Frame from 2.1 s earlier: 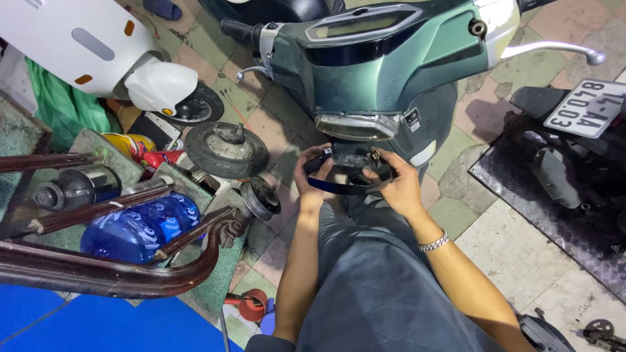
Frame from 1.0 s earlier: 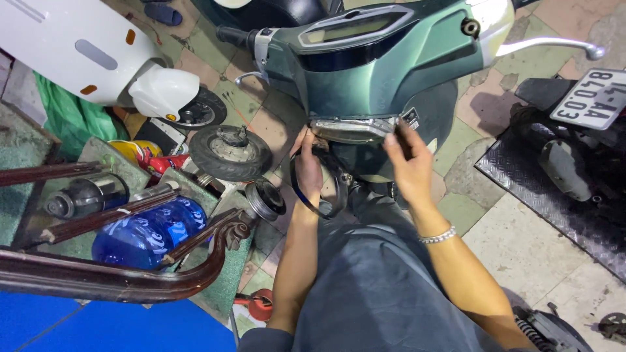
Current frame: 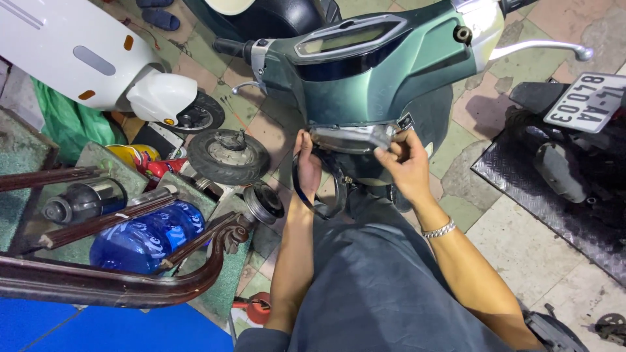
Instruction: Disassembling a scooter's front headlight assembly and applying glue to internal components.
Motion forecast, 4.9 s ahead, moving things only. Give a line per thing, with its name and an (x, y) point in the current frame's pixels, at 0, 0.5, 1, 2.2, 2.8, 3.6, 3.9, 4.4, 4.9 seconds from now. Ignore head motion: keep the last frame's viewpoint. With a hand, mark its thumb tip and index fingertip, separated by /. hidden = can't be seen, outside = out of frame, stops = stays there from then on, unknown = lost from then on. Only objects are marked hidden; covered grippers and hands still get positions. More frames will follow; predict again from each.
black headlight trim ring: (319, 183) (327, 188) (323, 188) (315, 175) (334, 87) hidden hidden hidden hidden
green handlebar cover with display: (364, 66) (364, 66) (364, 66) (364, 66) (364, 66) (375, 74) (381, 72) (384, 24) outside
scooter headlight unit: (352, 138) (360, 132) (355, 132) (378, 147) (378, 147) (371, 142) (370, 139) (357, 126) (358, 129)
left hand: (310, 131)/(306, 121) (310, 134)/(322, 135) (317, 137)/(317, 126) (295, 168)/(293, 163) (335, 109)/(336, 114) (340, 136)/(340, 73) (341, 129)/(352, 71) (287, 30)/outside outside
right hand: (381, 153)/(394, 144) (389, 137)/(399, 128) (384, 143)/(398, 132) (305, 159)/(313, 155) (313, 168)/(320, 161) (356, 141)/(404, 138) (344, 128)/(395, 130) (352, 132)/(396, 130) (352, 135)/(397, 131)

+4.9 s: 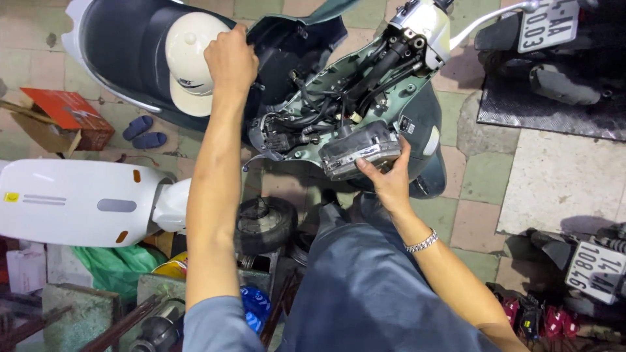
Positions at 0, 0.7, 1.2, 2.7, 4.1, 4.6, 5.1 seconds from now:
green handlebar cover with display: (291, 49) (294, 61) (279, 70) stops
scooter headlight unit: (360, 151) (357, 148) (366, 147) (376, 143) (380, 135) stops
left hand: (248, 47)/(242, 40) (259, 48)/(248, 42) (378, 119)/(381, 111) (387, 133)/(389, 126) (392, 136)/(387, 124) (390, 129)/(390, 121) (394, 134)/(389, 129)
right hand: (360, 161)/(396, 135) (353, 157)/(409, 122) (349, 161)/(396, 126) (356, 160)/(395, 121) (359, 169)/(394, 117) (362, 171)/(392, 115) (374, 170)/(394, 119)

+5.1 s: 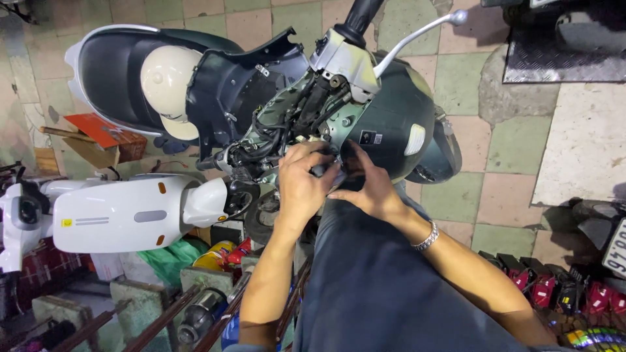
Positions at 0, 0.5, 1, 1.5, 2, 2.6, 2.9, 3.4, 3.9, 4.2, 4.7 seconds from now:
scooter headlight unit: (327, 171) (326, 172) (310, 176) (310, 176) (304, 181) stops
red-handled screwdriver: hidden hidden hidden hidden hidden hidden hidden (361, 125) (346, 121) (339, 137) (394, 204)
left hand: (339, 167)/(332, 162) (333, 163)/(335, 160) (230, 201)/(228, 194) (282, 205)/(276, 187) (287, 208)/(279, 194) (333, 203)/(332, 196) (355, 160)/(353, 159) (363, 134)/(363, 134) (359, 132)/(355, 123) (351, 146)/(347, 140) (418, 221)/(413, 206)
right hand: (329, 198)/(350, 140) (332, 197)/(347, 152) (337, 196)/(351, 156) (341, 197)/(355, 169) (332, 190)/(354, 166) (333, 213)/(340, 201) (334, 218)/(339, 208) (354, 213)/(357, 200) (359, 209)/(355, 196) (352, 217)/(353, 205) (406, 213)/(395, 197)

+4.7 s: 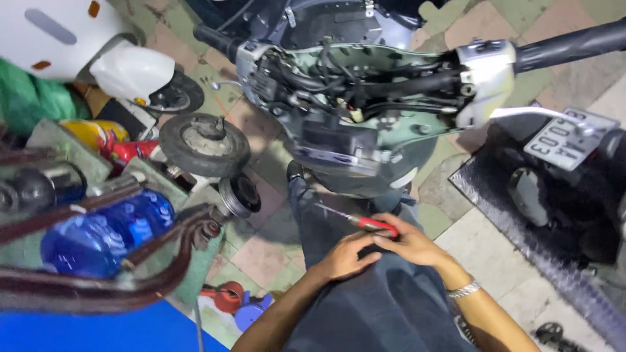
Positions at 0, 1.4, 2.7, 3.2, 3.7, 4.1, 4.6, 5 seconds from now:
red-handled screwdriver: (367, 223) (496, 169) (507, 178) (508, 164) (502, 171) stops
left hand: (384, 253)/(387, 237) (419, 154)/(432, 156) (379, 169)/(385, 142) (378, 172)/(383, 143) (382, 158)/(379, 144) (384, 159)/(380, 147) (388, 159)/(378, 145) (382, 160)/(380, 151)
right hand: (374, 238)/(369, 217) (529, 178)/(514, 167) (534, 180)/(533, 148) (528, 178)/(547, 153) (532, 170)/(545, 163) (532, 192)/(556, 162) (534, 174)/(550, 148) (534, 191)/(563, 156)

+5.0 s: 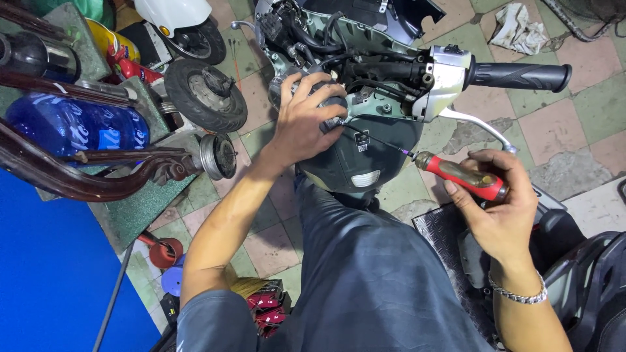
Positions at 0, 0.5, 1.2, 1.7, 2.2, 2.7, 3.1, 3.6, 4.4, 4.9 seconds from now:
scooter headlight unit: (307, 96) (304, 95) (304, 97) (306, 94) (305, 93) (305, 94) (305, 95) (303, 97) (307, 115) (307, 115)
red-handled screwdriver: (430, 162) (435, 160) (438, 156) (439, 156) (437, 157) (440, 153) (426, 160) (433, 177) (296, 147) (207, 125)
left hand: (342, 128)/(343, 115) (344, 127)/(346, 112) (340, 128)/(345, 115) (345, 127)/(348, 120) (346, 126)/(343, 119) (346, 126)/(346, 117) (344, 130)/(346, 118) (350, 119)/(345, 112) (262, 167)/(257, 160) (179, 146)/(171, 139)
right hand: (449, 184)/(478, 158) (461, 166)/(476, 151) (455, 176)/(482, 147) (458, 177)/(489, 154) (462, 172)/(484, 156) (471, 160)/(485, 146) (441, 186)/(469, 145) (472, 174)/(454, 175) (276, 181)/(281, 166) (186, 155)/(195, 144)

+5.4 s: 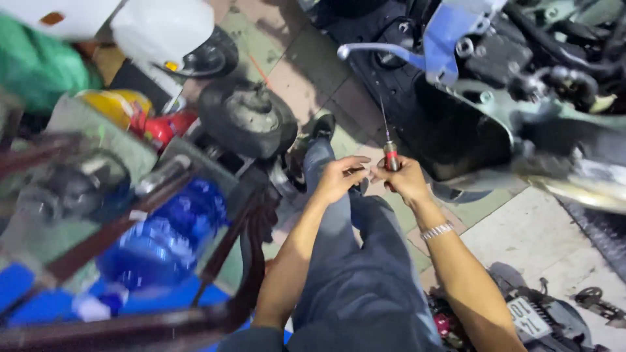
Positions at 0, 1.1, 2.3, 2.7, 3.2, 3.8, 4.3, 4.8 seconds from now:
red-handled screwdriver: (391, 154) (370, 182) (377, 131) (381, 134) (395, 125) (383, 132) (375, 133) (376, 127)
left hand: (366, 173)/(368, 161) (359, 135)/(356, 141) (360, 143)/(369, 123) (365, 147)/(378, 122) (370, 121)/(392, 115) (349, 147)/(358, 119) (341, 101)/(338, 138) (329, 95)/(325, 128)
right hand: (370, 168)/(377, 167) (368, 181)/(365, 190) (476, 143)/(467, 145) (479, 146)/(468, 140) (488, 145)/(478, 134) (471, 142)/(466, 149) (481, 144)/(474, 138) (479, 136)/(474, 129)

